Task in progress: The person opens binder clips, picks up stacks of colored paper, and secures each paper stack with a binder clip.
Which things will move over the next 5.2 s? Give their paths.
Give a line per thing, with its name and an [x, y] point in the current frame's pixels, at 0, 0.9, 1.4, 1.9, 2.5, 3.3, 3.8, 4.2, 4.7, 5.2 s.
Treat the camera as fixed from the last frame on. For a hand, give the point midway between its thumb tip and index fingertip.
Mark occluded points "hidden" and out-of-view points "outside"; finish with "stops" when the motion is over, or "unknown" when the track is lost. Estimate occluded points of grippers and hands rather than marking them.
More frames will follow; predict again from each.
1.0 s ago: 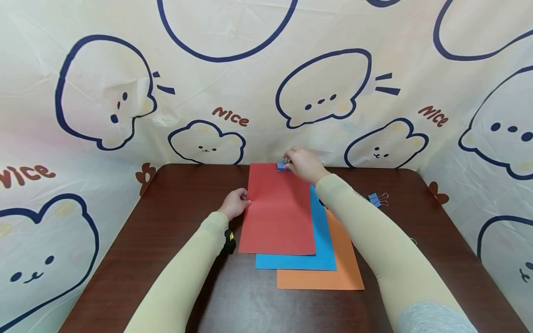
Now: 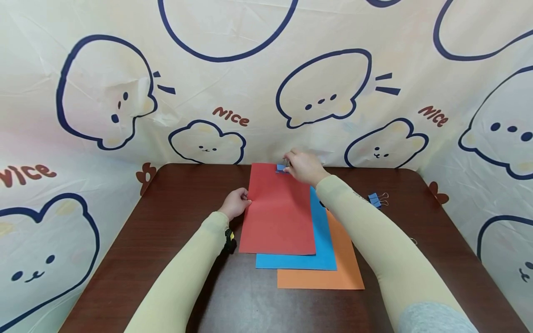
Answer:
left hand: [246, 200] [245, 200] [245, 200] [246, 200] [245, 200] [245, 200] [245, 200] [244, 199] [247, 201] [263, 227]
right hand: [279, 165] [277, 162] [278, 163] [282, 165] [292, 196] [303, 226] [304, 232] stops

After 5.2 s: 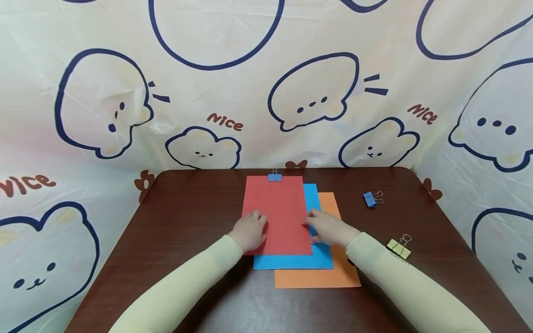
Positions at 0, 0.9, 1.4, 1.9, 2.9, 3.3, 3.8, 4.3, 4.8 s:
red paper stack: [274, 214] [274, 213] [266, 213] [255, 213] [234, 211] [229, 210] [224, 209] [216, 211] [209, 211]
blue binder clip: [275, 177] [274, 177] [267, 177] [260, 177] [239, 175] [234, 175] [230, 174] [224, 175] [218, 175]
left hand: [260, 229] [268, 241] [260, 242] [247, 240] [229, 231] [224, 230] [219, 229] [212, 230] [206, 230]

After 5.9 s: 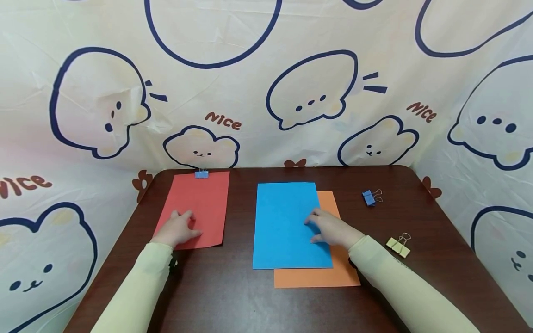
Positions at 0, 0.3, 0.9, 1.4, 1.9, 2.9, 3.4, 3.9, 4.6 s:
red paper stack: [195, 208] [192, 207] [185, 207] [180, 208] [175, 208] [173, 208] stops
blue binder clip: [202, 174] [199, 173] [196, 173] [192, 173] [188, 173] [187, 172] stops
left hand: [192, 228] [189, 227] [181, 225] [177, 225] [171, 224] [169, 224] stops

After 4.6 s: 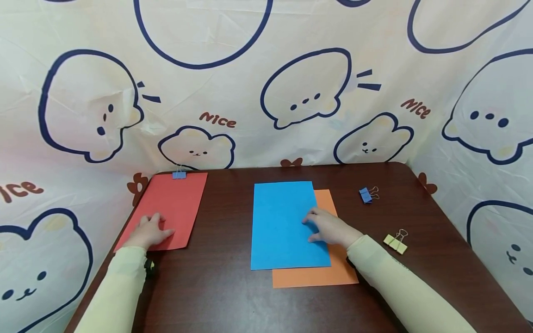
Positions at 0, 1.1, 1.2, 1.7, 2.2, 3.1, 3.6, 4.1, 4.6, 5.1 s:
left hand: [162, 226] [214, 230] [221, 233] [249, 246] [259, 252] stops
right hand: [300, 231] [300, 233] [300, 233] [300, 233] [300, 233] [300, 235] [306, 234] [326, 214] [359, 217] [388, 233]

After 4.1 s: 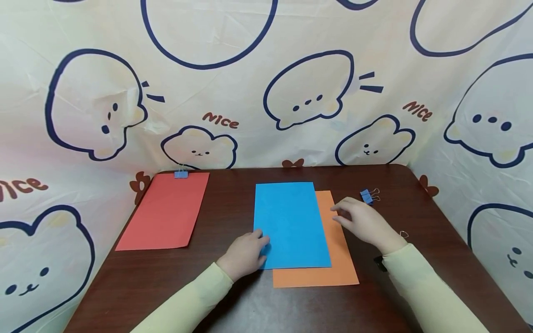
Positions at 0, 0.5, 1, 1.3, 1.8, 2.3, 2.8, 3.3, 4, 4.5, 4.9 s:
yellow binder clip: [396, 245] [396, 245] [396, 245] [396, 245] [396, 246] [391, 239] [378, 233] [370, 231] stops
right hand: [327, 215] [360, 219] [388, 234] [396, 238] [396, 237] [390, 231] [377, 227] [367, 225] [365, 228] stops

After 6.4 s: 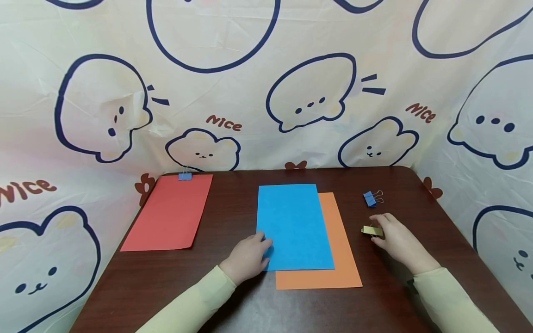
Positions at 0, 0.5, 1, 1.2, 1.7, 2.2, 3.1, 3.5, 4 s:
yellow binder clip: [372, 230] [372, 231] [369, 227] [367, 221] [361, 222] [354, 224] stops
right hand: [366, 229] [366, 229] [364, 226] [364, 222] [358, 223] [351, 224] stops

